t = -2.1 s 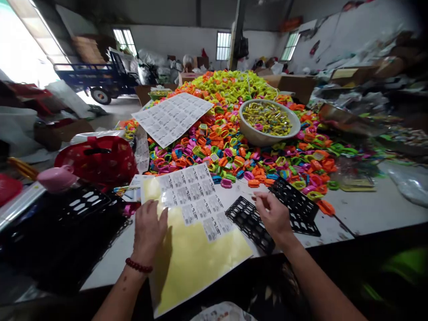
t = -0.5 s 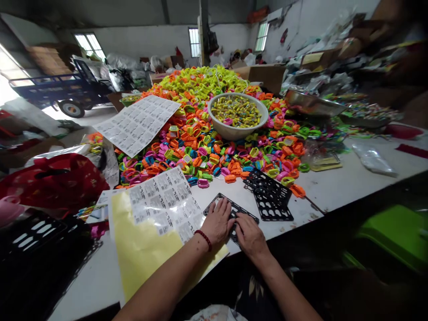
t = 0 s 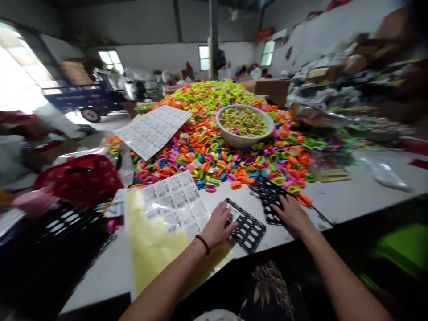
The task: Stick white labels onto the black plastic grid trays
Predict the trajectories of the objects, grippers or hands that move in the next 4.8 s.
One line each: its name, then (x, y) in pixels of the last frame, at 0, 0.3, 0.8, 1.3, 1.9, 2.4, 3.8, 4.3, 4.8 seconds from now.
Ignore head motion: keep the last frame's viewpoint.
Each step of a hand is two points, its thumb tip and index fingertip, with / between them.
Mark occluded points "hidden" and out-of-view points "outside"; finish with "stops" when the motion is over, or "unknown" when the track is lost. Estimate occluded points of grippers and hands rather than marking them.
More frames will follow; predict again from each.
yellow backing sheet with white labels: (173, 232) (173, 232) (165, 244) (161, 247) (156, 247) (157, 250) (149, 243) (166, 238) (176, 214)
black plastic grid tray: (273, 196) (262, 204) (238, 222) stops
white printed label: hidden hidden hidden hidden hidden (144, 213) (155, 206) (221, 188) (232, 203)
left hand: (236, 224)/(233, 209) (160, 225)/(156, 220) (145, 231)/(150, 222) (142, 230)/(146, 217) (139, 226)/(143, 217) (140, 224)/(144, 218) (141, 224)/(143, 219) (135, 226)/(122, 221) (216, 224)/(218, 213)

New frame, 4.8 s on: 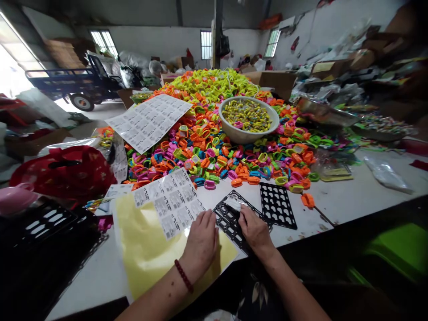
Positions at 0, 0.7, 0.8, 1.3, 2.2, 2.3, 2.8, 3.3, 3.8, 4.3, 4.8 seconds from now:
yellow backing sheet with white labels: (167, 234) (167, 234) (167, 234) (167, 234) (167, 234) (167, 234) (139, 267) (119, 267) (127, 263) (149, 250) (153, 243)
black plastic grid tray: (239, 219) (248, 213) (245, 213) (242, 212) (246, 224) (246, 224) hidden hidden hidden hidden hidden
black plastic grid tray: (277, 205) (277, 205) (277, 205) (277, 205) (288, 200) (277, 204) (245, 221) stops
white printed label: (233, 204) (242, 201) (241, 202) (244, 203) (237, 207) (237, 207) hidden hidden hidden hidden hidden
white printed label: hidden hidden hidden hidden hidden hidden hidden hidden hidden (138, 189) (150, 194)
left hand: (216, 227)/(218, 215) (238, 213)/(239, 214) (236, 211)/(238, 214) (235, 210)/(242, 202) (159, 233)/(157, 225) (133, 235)/(127, 229) (125, 222)/(131, 218) (118, 223)/(133, 208) (118, 221)/(135, 214) (121, 213)/(127, 210) (121, 211)/(128, 207)
right hand: (243, 214)/(239, 209) (242, 218)/(237, 216) (243, 221)/(238, 217) (252, 215)/(245, 214) (294, 211)/(296, 196) (287, 217)/(282, 201) (198, 234)/(195, 225) (136, 211)/(133, 213) (136, 209)/(138, 213) (162, 181)/(162, 185) (140, 196)/(147, 188)

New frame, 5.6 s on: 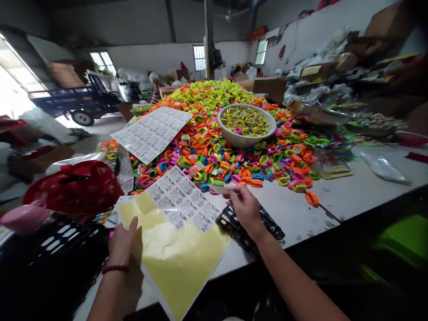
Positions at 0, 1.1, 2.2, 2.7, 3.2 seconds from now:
yellow backing sheet with white labels: (174, 234) (171, 224) stops
white printed label: (221, 189) (250, 204) stops
left hand: (140, 220)/(130, 226) (242, 200)/(239, 203) unknown
right hand: (229, 191)/(228, 190) (256, 217)/(252, 208) (252, 215)/(248, 210) (225, 196)/(225, 186) (251, 212)/(249, 201)

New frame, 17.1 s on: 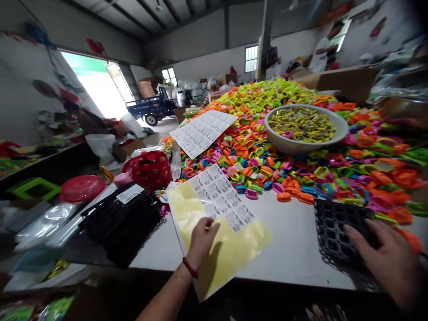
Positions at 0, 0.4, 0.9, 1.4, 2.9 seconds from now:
yellow backing sheet with white labels: (211, 225) (205, 222) (208, 218) (209, 215) (214, 227)
left hand: (218, 223)/(214, 222) (183, 225)/(184, 226) (198, 226)/(210, 221) (196, 230)/(208, 223) (195, 225)/(204, 221)
right hand: (346, 224)/(360, 215) (225, 228)/(222, 227) (218, 223)/(214, 221) (218, 218)/(212, 215) (228, 214)/(228, 216)

